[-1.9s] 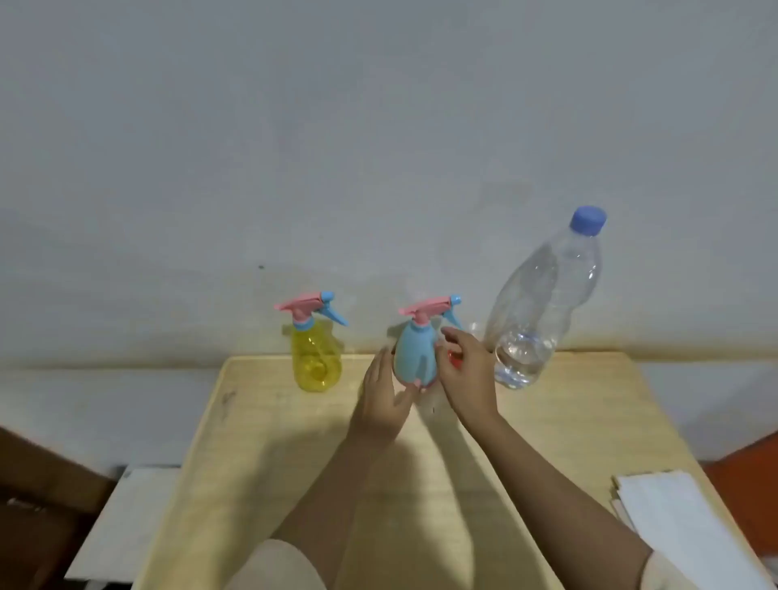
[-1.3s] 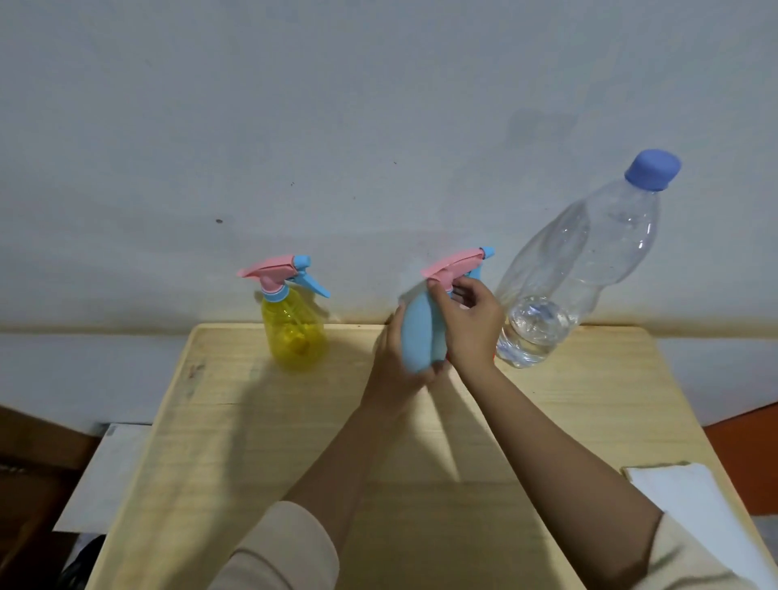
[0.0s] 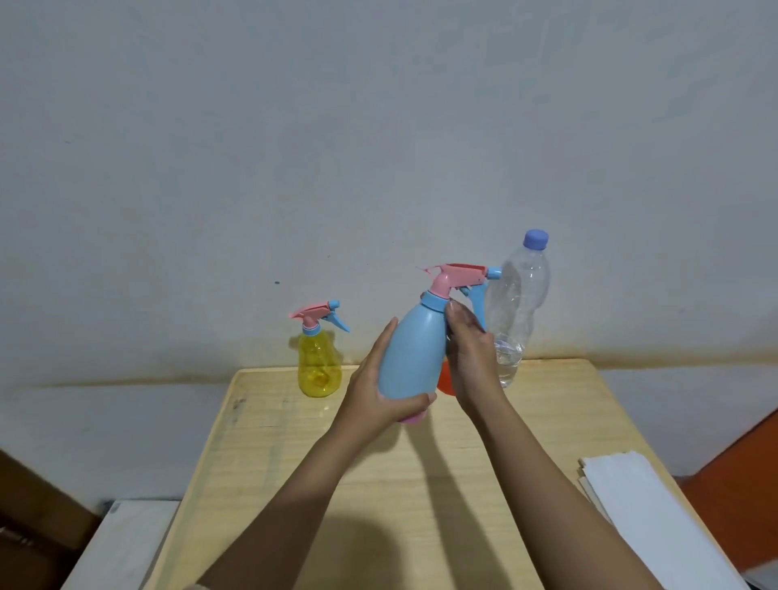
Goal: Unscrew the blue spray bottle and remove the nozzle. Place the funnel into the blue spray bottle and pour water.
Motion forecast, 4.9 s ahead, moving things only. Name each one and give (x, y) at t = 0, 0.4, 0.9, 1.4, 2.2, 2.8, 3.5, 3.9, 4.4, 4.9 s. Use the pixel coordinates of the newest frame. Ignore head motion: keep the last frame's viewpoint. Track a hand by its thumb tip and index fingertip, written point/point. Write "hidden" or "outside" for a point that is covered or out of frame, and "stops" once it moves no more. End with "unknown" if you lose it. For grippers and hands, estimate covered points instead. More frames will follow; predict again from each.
blue spray bottle body: (411, 358) (409, 366) (381, 387) (372, 416) (367, 417) (367, 417) (368, 416) (370, 425) (368, 431) (366, 439)
pink and blue spray nozzle with tube: (458, 277) (451, 273) (521, 207) (437, 383) (408, 400) (422, 415) stops
red funnel: (446, 380) (446, 380) (446, 380) (446, 380) (446, 380) (444, 375) (442, 378) (417, 374) (376, 367) (369, 387)
left hand: (436, 401)/(400, 320) (435, 404)/(396, 327) (406, 413)/(364, 358) (399, 448)/(366, 393) (389, 435)/(356, 394) (388, 437)/(355, 393) (389, 437)/(359, 395) (391, 443)/(361, 401) (386, 448)/(355, 406) (382, 449)/(365, 412)
right hand: (441, 302)/(429, 302) (434, 299)/(427, 302) (492, 227)/(485, 225) (429, 407)/(429, 408) (420, 415)/(425, 422) (446, 387)/(448, 362) (429, 384)/(451, 365) (405, 396)/(427, 358) (361, 401)/(391, 352) (353, 423)/(387, 369)

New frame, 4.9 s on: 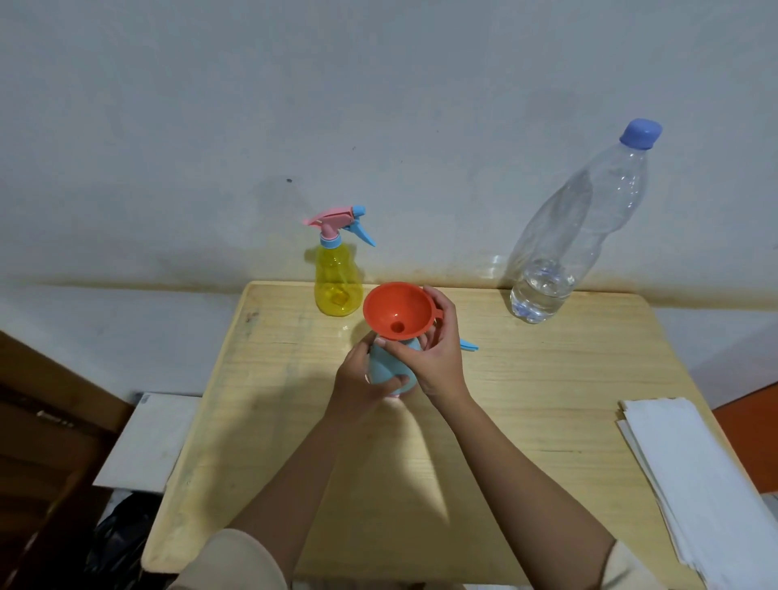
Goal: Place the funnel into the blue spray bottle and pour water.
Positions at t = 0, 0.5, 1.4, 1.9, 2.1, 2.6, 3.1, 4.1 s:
large clear water bottle: (581, 229) (581, 229) (622, 206) (648, 314) (660, 370) (699, 420) (669, 410) (673, 409)
purple-blue bottle cap: (641, 134) (641, 134) (637, 141) (678, 224) (700, 271) (750, 285) (736, 280) (762, 285)
left hand: (409, 379)/(391, 337) (418, 403)/(392, 378) (637, 213)/(591, 155) (670, 317)/(618, 231) (685, 371)/(633, 271) (725, 308)/(719, 245) (753, 284)/(701, 263) (753, 291)/(730, 258)
right hand: (379, 350)/(420, 292) (436, 366)/(455, 325) (555, 252)/(587, 234) (553, 344)/(611, 313) (556, 385)/(621, 349) (600, 374)/(683, 287) (590, 353)/(664, 282) (598, 356)/(683, 288)

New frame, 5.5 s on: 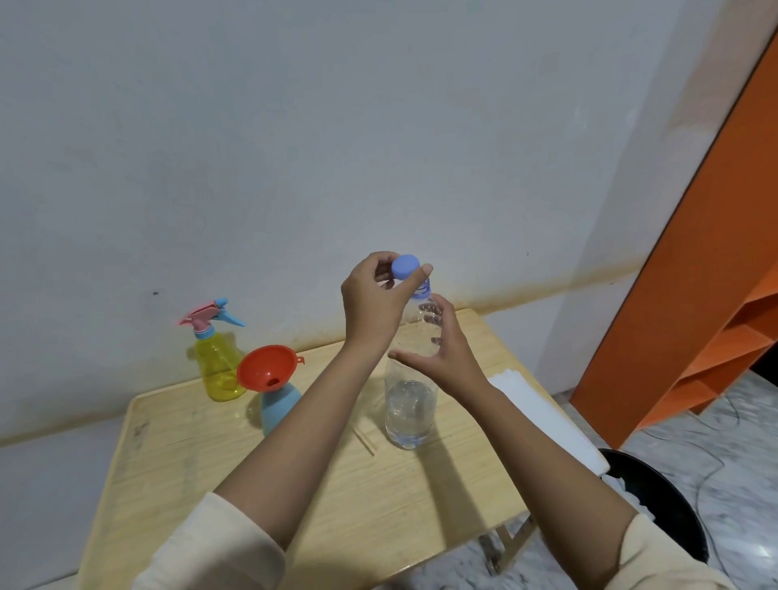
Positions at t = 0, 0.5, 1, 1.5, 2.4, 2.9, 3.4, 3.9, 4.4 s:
large clear water bottle: (413, 365) (410, 361) (407, 354) (415, 346) (407, 361) (417, 350) (420, 345) (417, 344) (410, 353)
purple-blue bottle cap: (405, 266) (348, 425) (349, 472) stops
left hand: (427, 267)/(404, 261) (360, 426)/(349, 415) (363, 478)/(348, 458) (442, 354)/(388, 302) (349, 358)/(305, 371) (349, 353)/(315, 372) (348, 349)/(317, 369) (347, 348)/(315, 368) (350, 334)/(305, 345)
right hand: (387, 353)/(424, 295) (390, 353)/(425, 296) (394, 361)/(437, 297) (394, 416)/(419, 358) (426, 396)/(404, 329) (434, 381)/(404, 313) (437, 373)/(407, 308) (434, 370)/(403, 306) (423, 391)/(408, 321)

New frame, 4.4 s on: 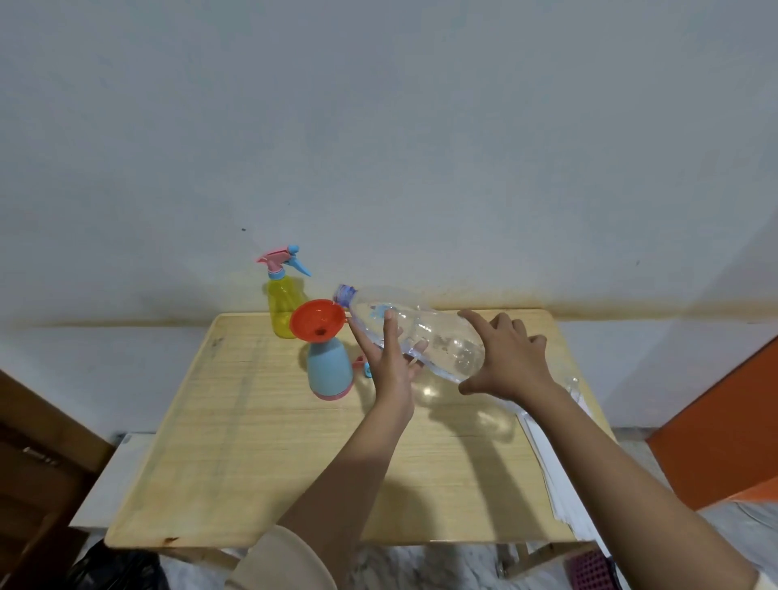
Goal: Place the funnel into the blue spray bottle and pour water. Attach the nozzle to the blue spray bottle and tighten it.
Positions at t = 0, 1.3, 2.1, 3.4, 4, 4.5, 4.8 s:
red funnel: (317, 321) (317, 321) (317, 321) (298, 309) (359, 300) (376, 344) (371, 339)
large clear water bottle: (450, 344) (499, 315) stops
left hand: (395, 309)/(353, 309) (524, 314)/(489, 263) (517, 312)/(482, 261) (325, 356)/(319, 341) (327, 359)/(320, 333) stops
right hand: (458, 385)/(461, 310) (468, 368)/(498, 328) (470, 366)/(495, 333) (302, 344)/(332, 298) (372, 330)/(406, 301) (384, 371)/(428, 348) (387, 371)/(431, 346)

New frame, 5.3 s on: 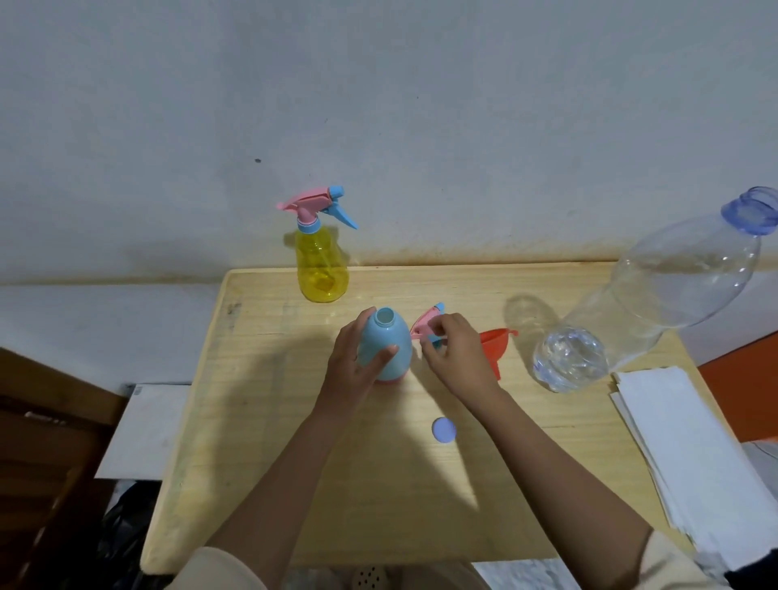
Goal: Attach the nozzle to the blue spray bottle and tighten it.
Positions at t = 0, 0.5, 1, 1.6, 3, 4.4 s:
blue spray bottle body: (385, 344) (384, 342) (384, 350) (381, 343) (379, 265) (395, 278)
pink and blue spray nozzle with tube: (428, 324) (431, 320) (468, 188) (412, 263) (443, 143) (464, 110)
left hand: (394, 344)/(376, 307) (395, 345)/(376, 307) (396, 346)/(379, 306) (402, 355)/(368, 310) (418, 308)/(369, 214) (440, 306)/(377, 197)
right hand: (425, 337)/(427, 331) (429, 335)/(438, 340) (445, 217)/(449, 208) (387, 297)/(399, 271) (438, 178)/(413, 168) (435, 158)/(435, 142)

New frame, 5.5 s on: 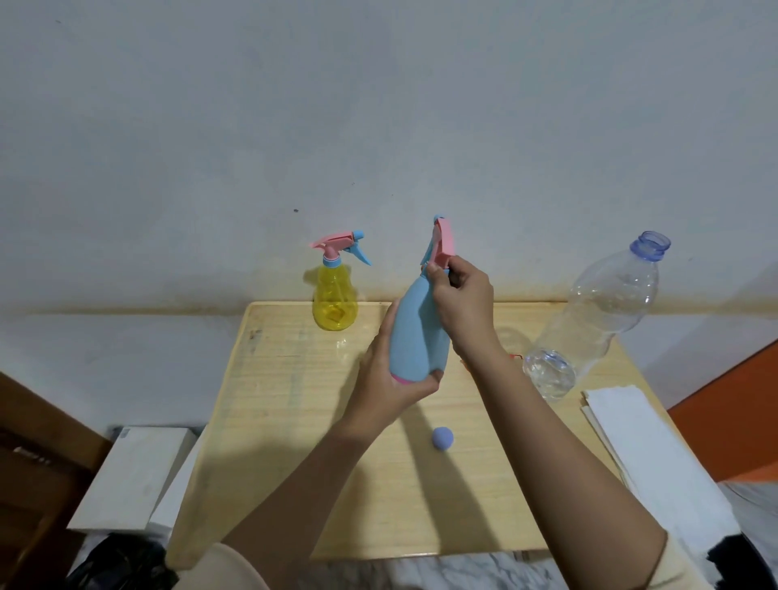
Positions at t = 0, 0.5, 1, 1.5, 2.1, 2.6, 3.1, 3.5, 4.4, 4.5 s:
blue spray bottle body: (419, 332) (445, 391) (436, 520) outside outside outside outside (420, 554) (425, 318) (428, 307)
pink and blue spray nozzle with tube: (441, 242) (478, 290) (463, 400) (401, 478) (377, 474) (374, 466) (372, 480) (415, 425) (447, 259) (446, 255)
left hand: (441, 375)/(400, 299) (473, 440)/(425, 350) (414, 511)/(408, 467) (340, 577)/outside (324, 580)/(310, 584) (315, 588)/outside outside (384, 544)/(375, 513) (434, 345)/(426, 298) (438, 329)/(430, 290)
right hand: (430, 264)/(425, 282) (441, 293)/(458, 306) (442, 416)/(434, 409) (388, 492)/(399, 500) (365, 492)/(360, 506) (363, 493)/(353, 469) (360, 505)/(347, 492) (401, 444)/(404, 443) (429, 279)/(451, 262) (429, 271)/(454, 255)

